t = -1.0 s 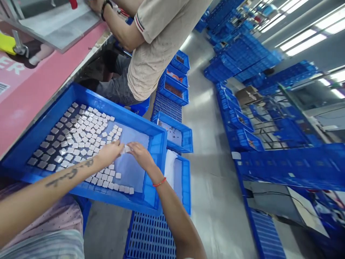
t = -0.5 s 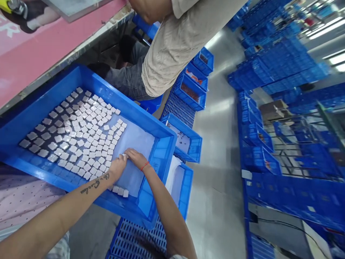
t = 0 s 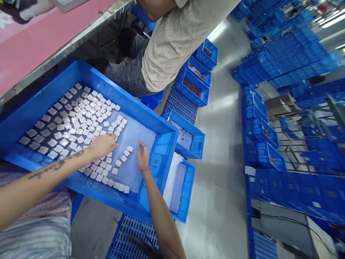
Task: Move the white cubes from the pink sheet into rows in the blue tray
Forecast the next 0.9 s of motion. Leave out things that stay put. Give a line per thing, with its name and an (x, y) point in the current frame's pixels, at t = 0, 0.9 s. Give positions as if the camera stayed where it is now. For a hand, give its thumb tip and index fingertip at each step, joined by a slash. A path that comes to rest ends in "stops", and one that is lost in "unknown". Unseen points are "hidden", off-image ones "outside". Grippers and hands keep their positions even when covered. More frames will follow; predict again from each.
row of white cubes: (123, 159) (115, 157)
left hand: (118, 146)/(116, 141) (36, 146)/(41, 139)
right hand: (134, 146)/(136, 141) (123, 145)/(124, 142)

